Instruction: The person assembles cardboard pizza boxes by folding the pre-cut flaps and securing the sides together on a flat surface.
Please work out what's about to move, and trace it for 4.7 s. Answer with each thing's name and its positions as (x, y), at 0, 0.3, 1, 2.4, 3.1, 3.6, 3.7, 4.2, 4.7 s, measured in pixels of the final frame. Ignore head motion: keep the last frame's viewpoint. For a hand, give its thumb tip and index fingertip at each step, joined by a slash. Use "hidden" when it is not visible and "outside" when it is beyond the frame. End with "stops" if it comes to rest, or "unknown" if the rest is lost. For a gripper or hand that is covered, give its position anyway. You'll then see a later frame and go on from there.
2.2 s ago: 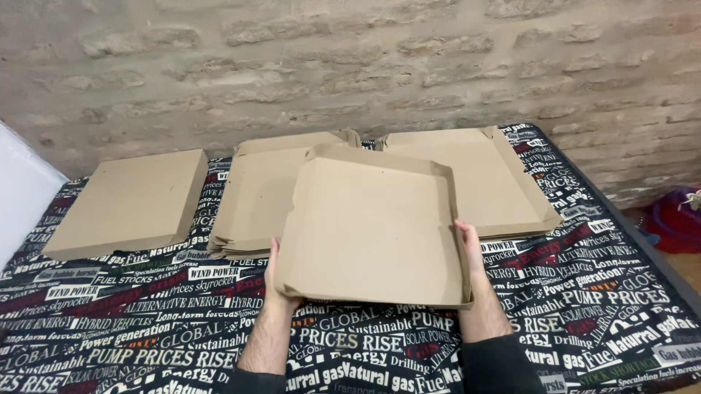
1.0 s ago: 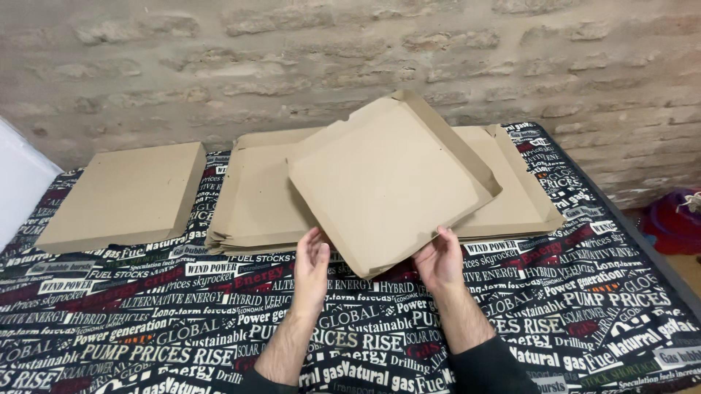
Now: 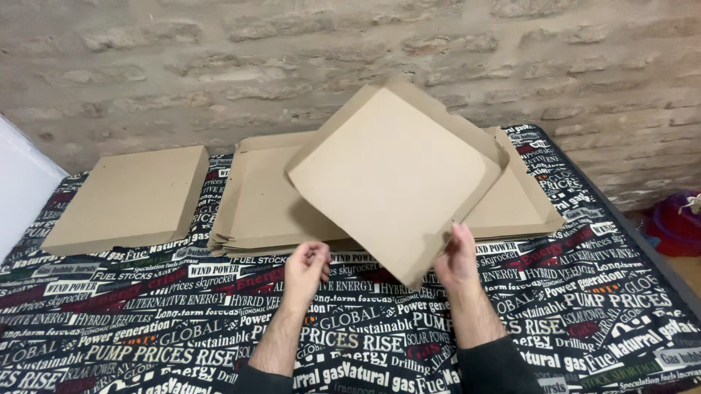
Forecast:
brown cardboard pizza box lid: (396, 181) (398, 190) (428, 179) (475, 181) (478, 186) (395, 216) (397, 219) (402, 216) (405, 215)
left hand: (323, 251)/(324, 250) (372, 279)/(362, 270) (364, 270)/(359, 265) (363, 271)/(360, 270) (361, 270)/(359, 267) (295, 262)/(274, 224) (307, 250)/(301, 232) (305, 251)/(307, 249) (318, 269)/(315, 265)
right hand: (450, 219)/(448, 213) (410, 237)/(419, 224) (442, 228)/(449, 220) (480, 228)/(479, 233) (485, 217)/(500, 214) (464, 229)/(466, 227) (465, 227)/(467, 227) (470, 226)/(470, 222) (478, 224)/(469, 221)

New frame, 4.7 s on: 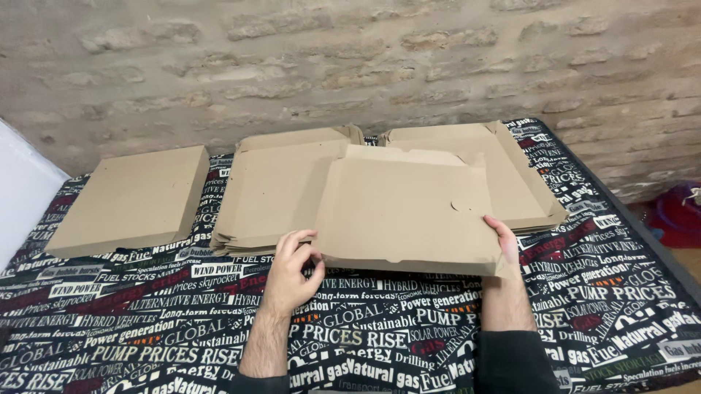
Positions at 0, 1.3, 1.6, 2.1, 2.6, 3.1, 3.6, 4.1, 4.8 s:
brown cardboard pizza box lid: (407, 210) (411, 196) (413, 202) (418, 204) (413, 210) (378, 214) (380, 214) (491, 169) (471, 176)
left hand: (321, 265)/(318, 261) (359, 263)/(357, 263) (357, 264)/(357, 262) (357, 276)/(356, 270) (352, 268)/(354, 263) (307, 251)/(313, 253) (294, 250)/(300, 253) (316, 242)/(301, 228) (322, 244)/(314, 235)
right hand: (481, 218)/(472, 215) (387, 250)/(389, 249) (382, 248)/(386, 247) (376, 255)/(380, 256) (366, 260)/(369, 262) (474, 224)/(484, 224) (457, 223)/(460, 224) (514, 211)/(518, 211) (464, 226)/(470, 248)

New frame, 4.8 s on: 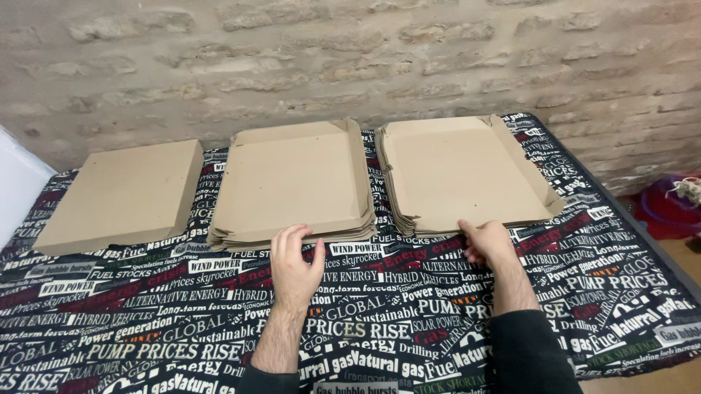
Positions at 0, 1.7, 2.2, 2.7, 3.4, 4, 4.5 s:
brown cardboard pizza box lid: (122, 196) (122, 196) (119, 183) (110, 174) (364, 169) (354, 187) (354, 166)
left hand: (320, 241)/(312, 233) (197, 224)/(185, 223) (142, 204)/(139, 227) (193, 215)/(165, 221) (252, 256)/(280, 234) (290, 244)/(268, 238) (289, 249)/(259, 232)
right hand: (459, 222)/(466, 243) (408, 254)/(420, 267) unknown

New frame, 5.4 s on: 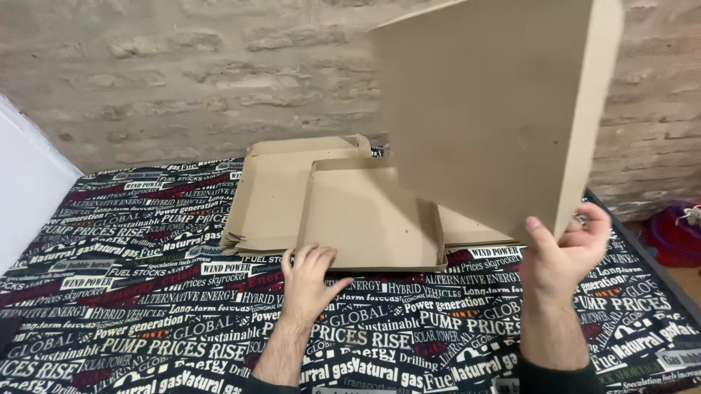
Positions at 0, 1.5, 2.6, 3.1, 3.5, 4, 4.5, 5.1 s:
brown cardboard pizza box lid: (493, 115) (537, 207) stops
brown cardboard pizza box base: (370, 216) (383, 196) (361, 198) (368, 229) (392, 184) (395, 193) (384, 189) (381, 234)
left hand: (354, 280)/(336, 252) (393, 297)/(379, 283) (311, 257)/(298, 244) (291, 258)/(288, 241) (353, 285)/(334, 277) (370, 286)/(367, 279) (332, 257)/(314, 241) (268, 246)/(295, 240)
right hand: (530, 218)/(581, 208) (421, 232)/(430, 224) (403, 246)/(406, 229) (441, 225)/(438, 224) (410, 251)/(421, 228) (400, 244)/(411, 230) (388, 265)/(406, 239) (454, 222)/(454, 229)

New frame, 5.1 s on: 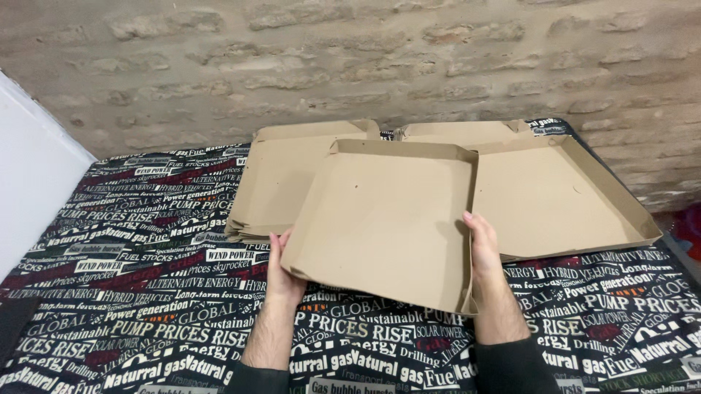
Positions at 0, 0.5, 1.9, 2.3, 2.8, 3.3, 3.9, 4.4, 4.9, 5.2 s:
brown cardboard pizza box base: (386, 224) (401, 189) (387, 221) (423, 170) (409, 177) (409, 178) (390, 181) (382, 208) (372, 156) (318, 179)
left hand: (270, 234)/(298, 228) (373, 289)/(365, 282) (272, 239)/(305, 237) (346, 258)/(337, 247) (371, 272)/(363, 267) (368, 273)/(365, 271) (341, 252)/(323, 229) (331, 245)/(324, 235) (343, 252)/(353, 265) (335, 258)/(337, 281)
right hand: (464, 213)/(464, 220) (426, 228)/(433, 218) (469, 219)/(459, 220) (452, 223)/(455, 214) (425, 228)/(431, 217) (427, 228)/(434, 218) (433, 241)/(434, 227) (424, 225)/(424, 221) (396, 188)/(395, 187) (339, 213)/(341, 218)

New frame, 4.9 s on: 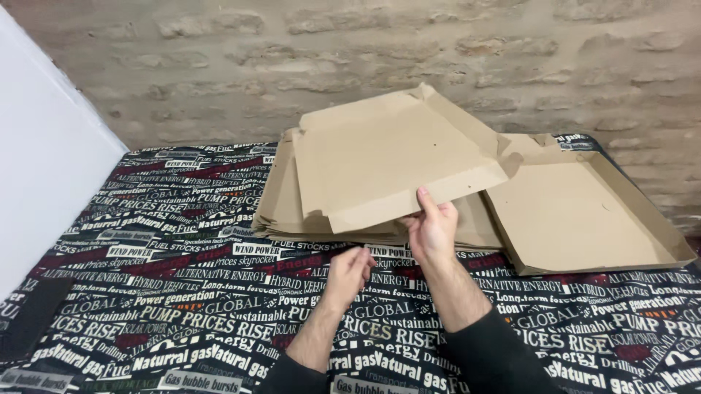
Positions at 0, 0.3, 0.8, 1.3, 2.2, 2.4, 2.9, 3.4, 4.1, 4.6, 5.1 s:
brown cardboard pizza box lid: (578, 212) (578, 212) (578, 212) (578, 212) (578, 212) (578, 212) (565, 214) (577, 214) (455, 186) (463, 190) (439, 189)
brown cardboard pizza box base: (400, 159) (344, 179) (340, 176) (335, 178) stops
left hand: (365, 252)/(374, 266) (360, 257)/(360, 280) (356, 256)/(350, 281) (353, 254)/(350, 278) (352, 255)/(350, 279) (354, 264)/(351, 287) (504, 267)/(484, 254) (518, 249)/(500, 243) (412, 266)/(408, 258) (408, 268)/(402, 265) (348, 237)/(341, 224)
right hand: (421, 192)/(420, 191) (362, 214)/(363, 219) (351, 212)/(345, 214) (346, 213)/(328, 234) (364, 251)/(361, 238) (452, 257)/(449, 251) (610, 264)/(617, 274) (601, 244)/(611, 256) (479, 231)/(484, 237) (490, 237)/(492, 230) (578, 258)/(507, 186)

